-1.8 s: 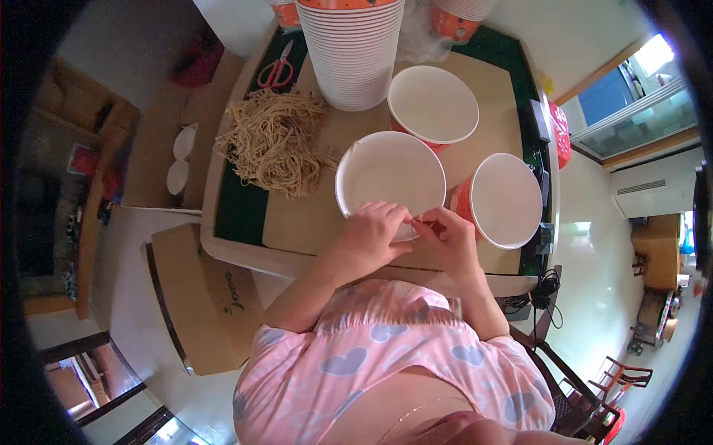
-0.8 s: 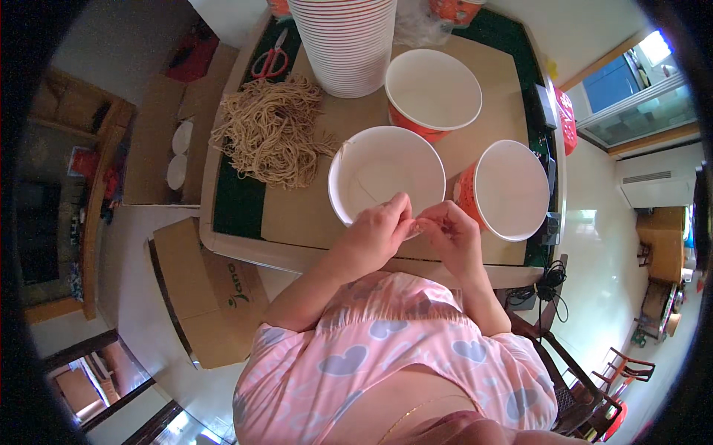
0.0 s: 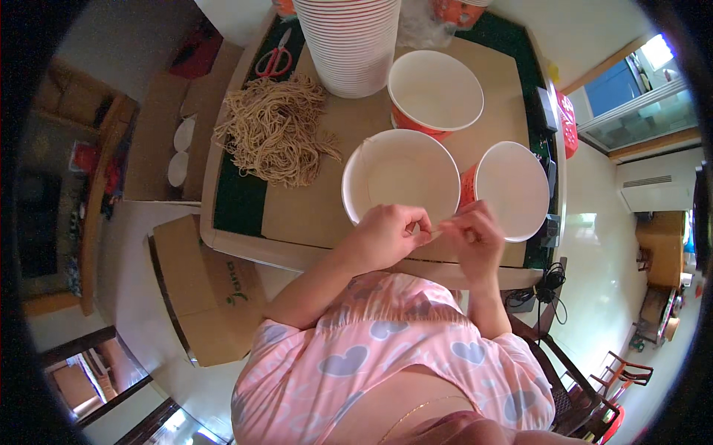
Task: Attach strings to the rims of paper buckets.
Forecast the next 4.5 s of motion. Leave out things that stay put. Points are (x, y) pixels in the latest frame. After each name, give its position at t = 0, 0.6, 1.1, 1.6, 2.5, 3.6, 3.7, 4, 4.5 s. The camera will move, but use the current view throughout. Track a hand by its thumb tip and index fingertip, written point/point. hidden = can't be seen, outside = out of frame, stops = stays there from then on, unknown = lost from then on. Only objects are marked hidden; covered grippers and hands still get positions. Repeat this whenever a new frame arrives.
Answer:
orange paper bucket: (401, 180) (397, 181) (394, 175) (397, 177) (383, 173) stops
piece of twine: (436, 230) (435, 226) (429, 224) (427, 220) (424, 214) (423, 211) (422, 211) (421, 207) (417, 206)
left hand: (429, 236)/(421, 231) (426, 237)/(417, 231) (422, 234)/(417, 225) (417, 231)/(416, 226) (420, 209)/(419, 217) (416, 212)/(413, 208) (416, 213)/(414, 208) (414, 210)/(415, 198) (407, 209)/(406, 204)
right hand: (446, 224)/(456, 225) (452, 225)/(450, 218) (439, 223)/(441, 217) (433, 220)/(434, 216) (426, 221)/(431, 215) (423, 212)/(430, 209) (424, 213)/(430, 209) (425, 212)/(430, 209) (420, 216)/(428, 207)

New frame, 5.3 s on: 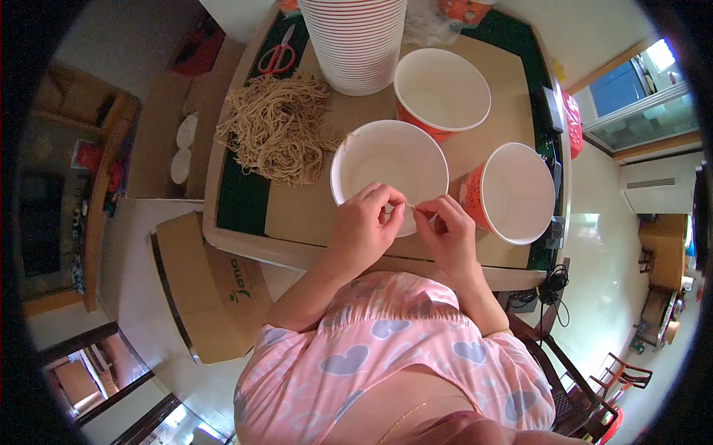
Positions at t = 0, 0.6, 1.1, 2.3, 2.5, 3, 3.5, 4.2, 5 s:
orange paper bucket: (390, 171) (390, 169) (392, 174) (385, 173) (388, 175) (377, 233) (383, 233) (379, 222) (470, 156)
piece of twine: (411, 206) (414, 207) (413, 203) (435, 213) (442, 211) (414, 176) (396, 177) (424, 166) (479, 145)
left hand: (401, 206)/(399, 200) (406, 207)/(404, 201) (406, 207)/(403, 203) (427, 215)/(426, 222) (438, 217)/(437, 223) (419, 187)/(431, 186) (382, 225)/(397, 206) (336, 206)/(341, 194) (416, 107)/(422, 49)
right hand: (418, 217)/(421, 211) (421, 217)/(429, 198) (419, 212)/(421, 204) (437, 222)/(441, 215) (435, 228)/(457, 189) (415, 214)/(424, 180) (409, 175)/(410, 158) (410, 191)/(407, 186) (547, 157)/(571, 65)

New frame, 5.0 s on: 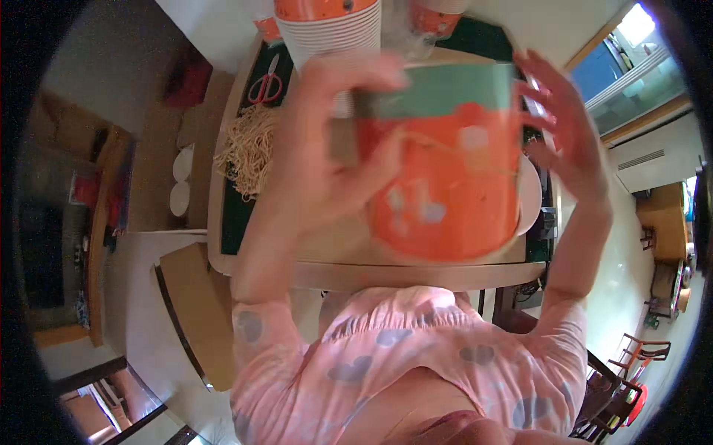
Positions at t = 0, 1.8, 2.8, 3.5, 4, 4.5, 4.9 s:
orange paper bucket: (440, 161) (480, 77) stops
orange paper bucket: (528, 195) (528, 195) (528, 195) (463, 196) (451, 193) stops
piece of twine: (451, 150) (483, 117) stops
left hand: (389, 126)/(385, 78) (355, 409)/(391, 412) (471, 311)/(490, 286) (311, 188)/(308, 185) (305, 144)/(303, 141) (305, 135)/(302, 134) (356, 125)/(359, 102)
right hand: (517, 151)/(527, 62) (625, 195)/(626, 179) (506, 109)/(508, 108) (494, 168)/(492, 157) outside (311, 416)/(288, 405) (481, 347)/(476, 344)

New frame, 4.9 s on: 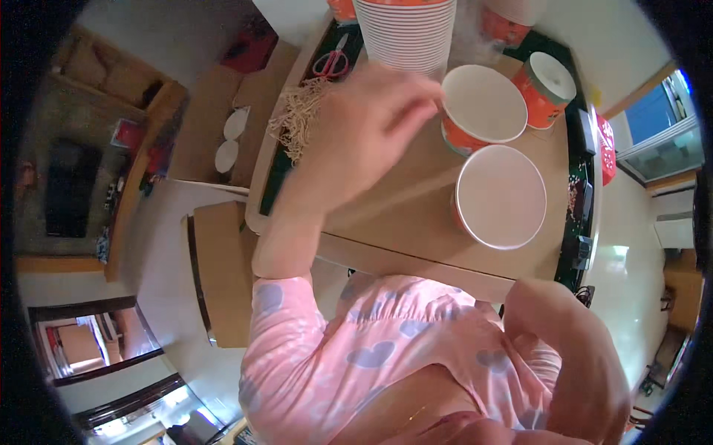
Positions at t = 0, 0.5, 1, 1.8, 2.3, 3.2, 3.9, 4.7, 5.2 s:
orange paper bucket: (499, 197) (499, 197) (500, 197) (442, 172) (445, 160) (445, 163) (439, 162) (428, 169) (445, 167)
piece of twine: hidden hidden (494, 238) (454, 216) (509, 278) (507, 276) (482, 267) (507, 226) (481, 221)
left hand: (425, 108)/(432, 87) (435, 229)/(434, 221) (456, 228)/(456, 221) (453, 216)/(453, 205) (460, 208)/(459, 195) (462, 208)/(461, 196) (456, 203)/(454, 192) (452, 207)/(449, 193) (471, 214)/(463, 205)
right hand: (504, 350)/(500, 345) (413, 264)/(414, 202) (546, 274)/(555, 276) (468, 223)/(472, 220) (466, 224)/(471, 220) (461, 231)/(468, 228) (423, 262)/(425, 256) (472, 223)/(472, 215) (486, 229)/(489, 231)

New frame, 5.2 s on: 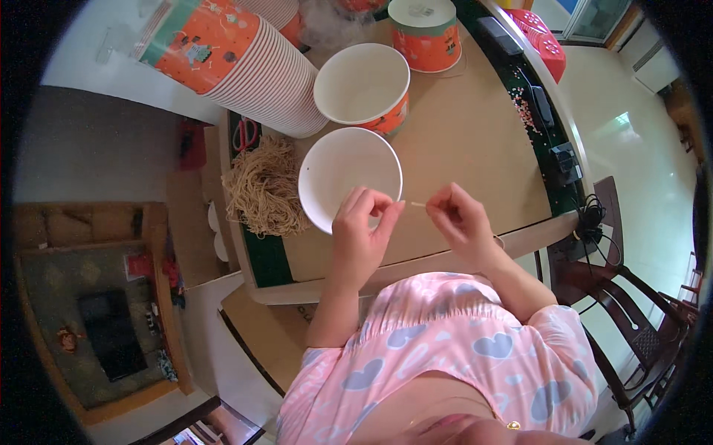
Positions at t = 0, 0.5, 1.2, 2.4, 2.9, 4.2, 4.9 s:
piece of twine: (421, 205) (491, 235) (491, 234) (403, 208) (370, 265) (407, 207) (411, 202)
left hand: (401, 207)/(388, 203) (402, 223)/(393, 226) (386, 204)/(389, 192) (381, 187)/(380, 192) (386, 191)/(385, 193) (404, 196)/(399, 199) (404, 204)/(397, 203)
right hand: (431, 209)/(434, 210) (410, 230)/(413, 227) (407, 205)/(411, 203) (408, 241)/(408, 235) (400, 197)/(399, 184) (413, 183)/(401, 166) (412, 174)/(417, 174)

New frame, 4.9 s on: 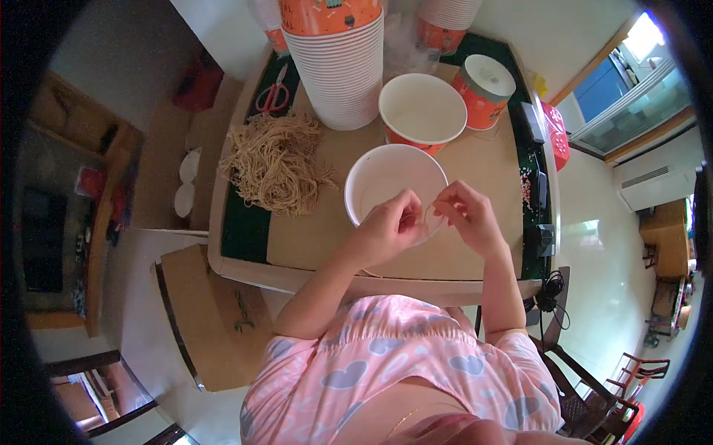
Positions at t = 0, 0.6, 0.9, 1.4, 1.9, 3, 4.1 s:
piece of twine: (430, 226) (426, 218) (424, 222) (426, 219) (429, 225) (423, 213) (410, 214)
left hand: (423, 225)/(417, 222) (416, 231)/(417, 227) (417, 228)/(414, 224) (418, 230)/(416, 226) (421, 228)/(417, 227) (417, 214)/(417, 215) (401, 214)/(398, 210)
right hand: (438, 203)/(440, 205) (433, 214)/(436, 210) (433, 221)/(435, 216) (441, 216)/(442, 200) (436, 220)/(441, 217) (425, 219)/(432, 212) (416, 220)/(423, 212)

